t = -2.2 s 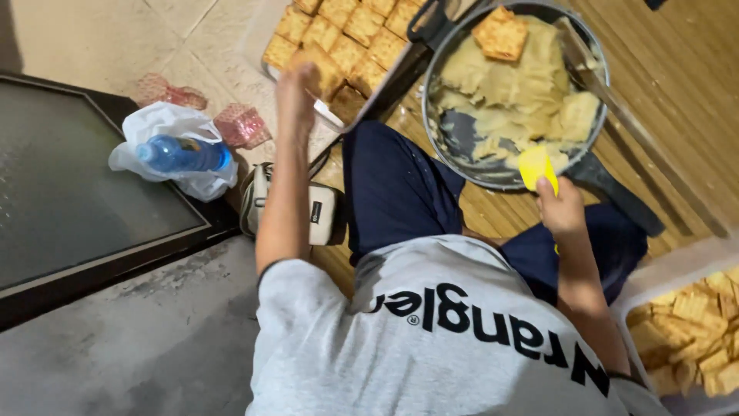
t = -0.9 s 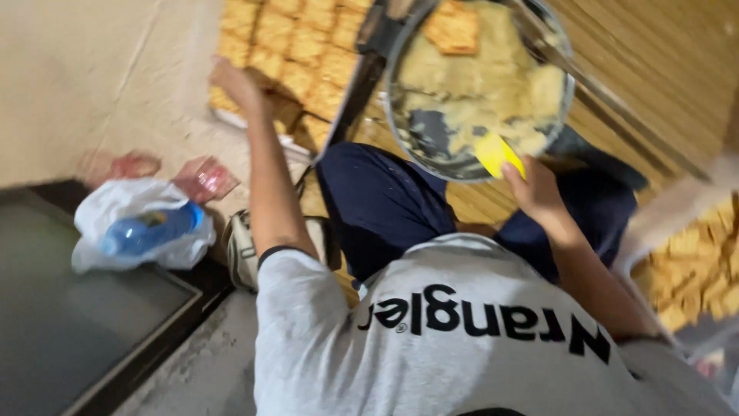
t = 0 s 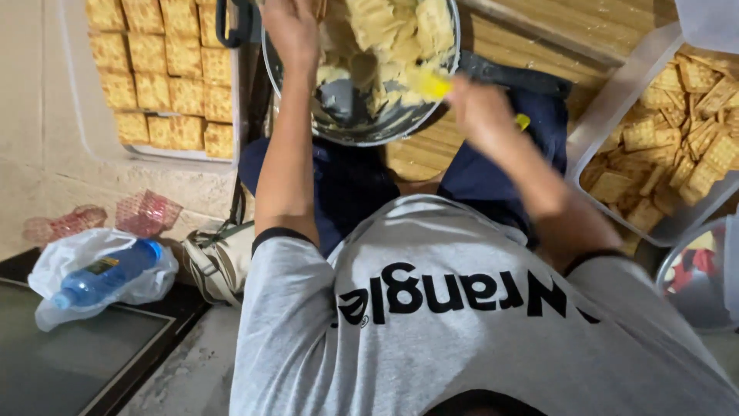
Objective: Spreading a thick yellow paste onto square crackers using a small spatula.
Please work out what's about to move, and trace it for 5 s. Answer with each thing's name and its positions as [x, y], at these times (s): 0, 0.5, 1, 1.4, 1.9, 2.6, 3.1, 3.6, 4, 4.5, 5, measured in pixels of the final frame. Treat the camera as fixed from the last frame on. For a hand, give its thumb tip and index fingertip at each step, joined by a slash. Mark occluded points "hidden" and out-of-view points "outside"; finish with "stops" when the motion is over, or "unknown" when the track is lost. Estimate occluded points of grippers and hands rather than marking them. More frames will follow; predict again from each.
yellow spatula: [445, 88] [467, 61] [428, 66] [417, 93] [353, 113] [347, 103] [324, 124] [337, 105] [346, 112] [321, 133] [347, 144]
square cracker: [287, 89] [295, 141] [275, 163] [275, 158] [264, 165] [283, 130] [302, 127] [300, 123] [311, 116] [300, 125] [311, 141]
left hand: outside [271, 141]/[287, 129] [274, 175]/[267, 150] [272, 170]/[270, 151] [259, 176]/[260, 156] [265, 137]/[277, 134] [278, 124]/[296, 112] [272, 125]/[284, 114] [282, 119]/[295, 106] [278, 122]/[289, 108] [281, 139]/[292, 120]
right hand: [454, 93]/[454, 85] [439, 68]/[444, 69] [416, 70]/[420, 69] [413, 92]/[419, 92] [359, 115]/[369, 125] [354, 107]/[359, 99] [338, 128]/[323, 113] [338, 111]/[333, 105] [342, 107]/[337, 99] [339, 139]/[321, 129] [361, 150]/[356, 138]

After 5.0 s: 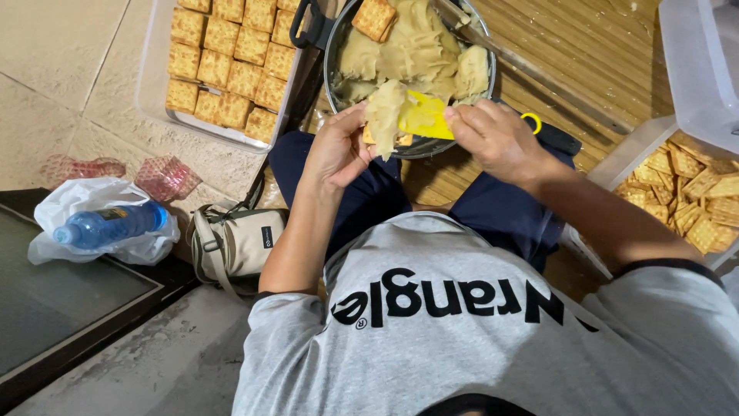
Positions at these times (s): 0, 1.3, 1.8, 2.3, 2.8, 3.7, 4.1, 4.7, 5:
yellow spatula: [441, 119] [415, 104] [404, 95] [403, 112] [409, 111] [431, 96] [433, 101] [454, 86] [454, 86]
square cracker: [387, 125] [339, 51] [355, 63] [371, 90] [359, 87] [375, 110] [358, 99] [287, 99] [297, 93]
square cracker: [374, 18] [374, 18] [374, 18] [374, 18] [374, 18] [374, 18] [374, 18] [374, 18] [360, 12]
left hand: [363, 115]/[376, 102] [316, 62]/[331, 48] [336, 77]/[345, 63] [344, 94]/[353, 83] [338, 90]/[348, 85] [349, 104]/[366, 98] [327, 96]/[341, 84] [264, 109]/[272, 99] [276, 101]/[279, 103]
right hand: [454, 126]/[449, 116] [436, 123]/[423, 95] [422, 106]/[413, 89] [414, 121]/[411, 114] [427, 100]/[421, 96] [445, 102]/[435, 89] [444, 103]/[438, 95] [386, 45]/[389, 43] [363, 20]/outside

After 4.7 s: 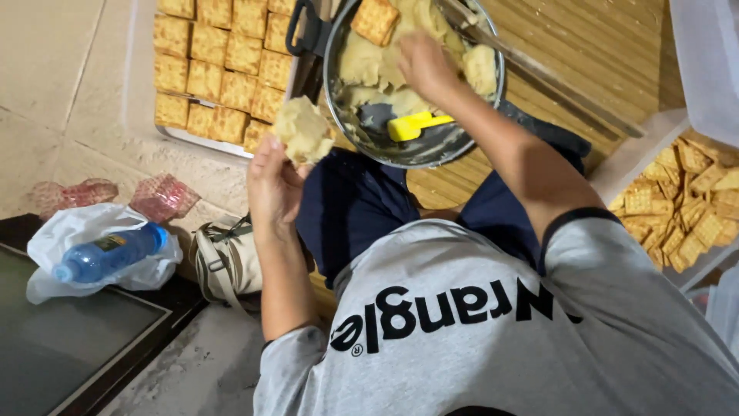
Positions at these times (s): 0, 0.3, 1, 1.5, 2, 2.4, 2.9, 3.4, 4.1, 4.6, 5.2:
yellow spatula: [423, 122] [423, 122] [423, 122] [423, 122] [423, 122] [423, 122] [423, 122] [423, 122] [419, 123] [438, 110] [461, 118]
square cracker: [303, 131] [312, 121] [366, 116] [384, 118] [386, 125] [394, 128] [396, 131] [397, 134] [366, 117] [369, 118] [382, 121]
square cracker: [374, 21] [368, 21] [395, 116] [395, 133] [393, 139] [398, 140] [400, 140] [398, 140] [368, 122] [372, 123] [386, 126]
left hand: [279, 143]/[287, 130] [289, 132]/[293, 133] [313, 111]/[361, 111] [394, 148]/[380, 126] [403, 156]/[379, 124] [406, 154]/[388, 127] [405, 148]/[390, 130] [404, 152]/[394, 134] [382, 126]/[371, 114] [389, 130]/[378, 117] [400, 131]/[390, 122]
right hand: [399, 59]/[401, 56] [371, 29]/outside [413, 113]/[421, 100] [411, 148]/[412, 102] [399, 159]/[408, 123] [401, 161]/[410, 131] [409, 158]/[412, 133] [414, 155]/[415, 135] [430, 114]/[429, 113] [452, 126]/[451, 111] [474, 146]/[480, 117]

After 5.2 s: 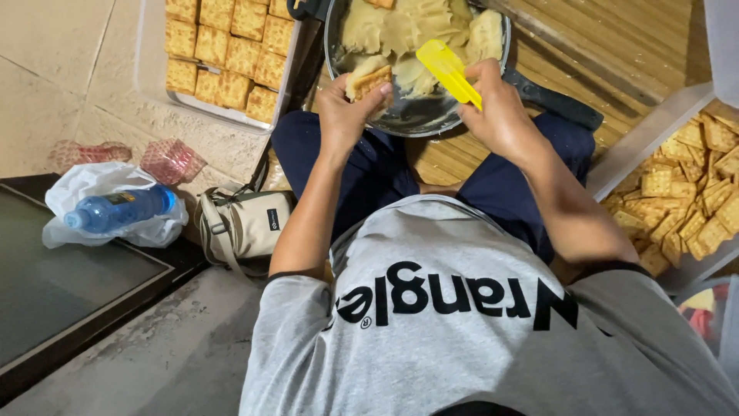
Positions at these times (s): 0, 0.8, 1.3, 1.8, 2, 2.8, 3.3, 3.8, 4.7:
yellow spatula: [455, 79] [420, 96] [434, 88] [451, 77] [443, 81] [447, 84] [466, 77] [505, 106] [477, 84]
square cracker: [368, 79] [378, 101] [386, 98] [397, 87] [390, 88] [397, 90] [409, 90] [401, 90] [411, 96]
square cracker: [373, 84] [381, 105] [391, 103] [401, 92] [394, 94] [401, 95] [412, 96] [402, 97] [415, 102]
left hand: [387, 90]/[378, 80] [388, 111]/[382, 74] [396, 105]/[386, 79] [410, 101]/[395, 72] [405, 109]/[387, 56] [408, 102]/[398, 75] [419, 102]/[407, 77] [417, 102]/[406, 90] [426, 106]/[413, 83]
right hand: [466, 107]/[473, 75] [423, 103]/[440, 100] [439, 95]/[455, 94] [452, 87]/[466, 89] [447, 91]/[457, 89] [451, 91]/[465, 90] [473, 87]/[483, 84] [509, 109]/[523, 111] [483, 90]/[497, 90]

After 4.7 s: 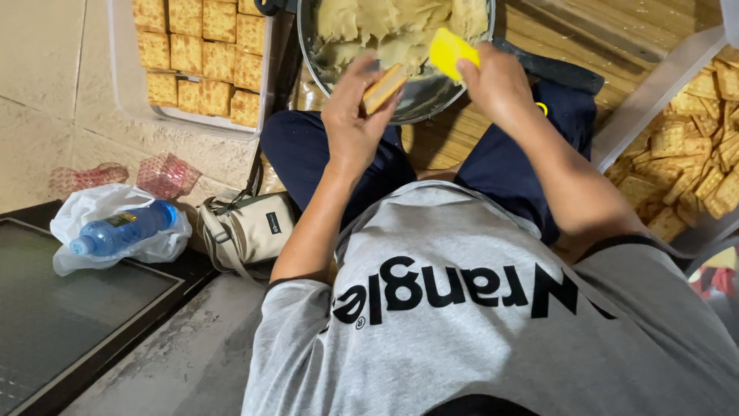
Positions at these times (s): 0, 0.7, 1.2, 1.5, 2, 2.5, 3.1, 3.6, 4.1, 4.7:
yellow spatula: [461, 60] [458, 65] [429, 76] [475, 54] [508, 64] [440, 78] [496, 80] [428, 76] [472, 54] [452, 69]
square cracker: [387, 92] [382, 85] [384, 90] [395, 85] [395, 96] [396, 98] [370, 91] [385, 88] [401, 88] [396, 86]
right hand: [467, 65]/[483, 64] [465, 73]/[479, 77] [434, 80]/[453, 79] [478, 64]/[490, 64] [511, 71]/[530, 70] [445, 85]/[462, 86] [498, 82]/[514, 87] [431, 83]/[456, 84] [476, 61]/[491, 58] [460, 76]/[476, 80]

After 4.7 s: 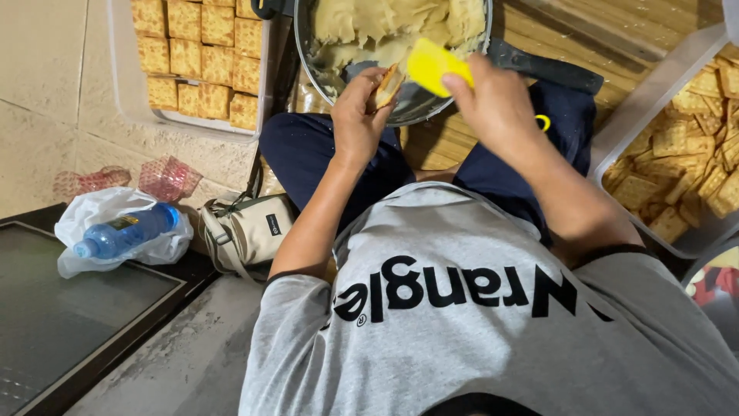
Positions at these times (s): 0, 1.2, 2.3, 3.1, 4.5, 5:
yellow spatula: [448, 72] [456, 70] [507, 72] [454, 58] [434, 102] [435, 102]
square cracker: [387, 84] [381, 90] [373, 90] [387, 103] [160, 99] [184, 102]
square cracker: [393, 89] [386, 94] [375, 98] [392, 110] [159, 94] [182, 97]
left hand: [394, 99]/[383, 83] [394, 101]/[380, 79] [386, 105]/[374, 81] [403, 113]/[385, 94] [144, 93]/[145, 99] [183, 107]/[169, 105]
right hand: [456, 78]/[472, 82] [462, 76]/[479, 77] [507, 79]/[526, 83] [460, 66]/[480, 64] [432, 109]/[451, 109] [436, 109]/[453, 114]

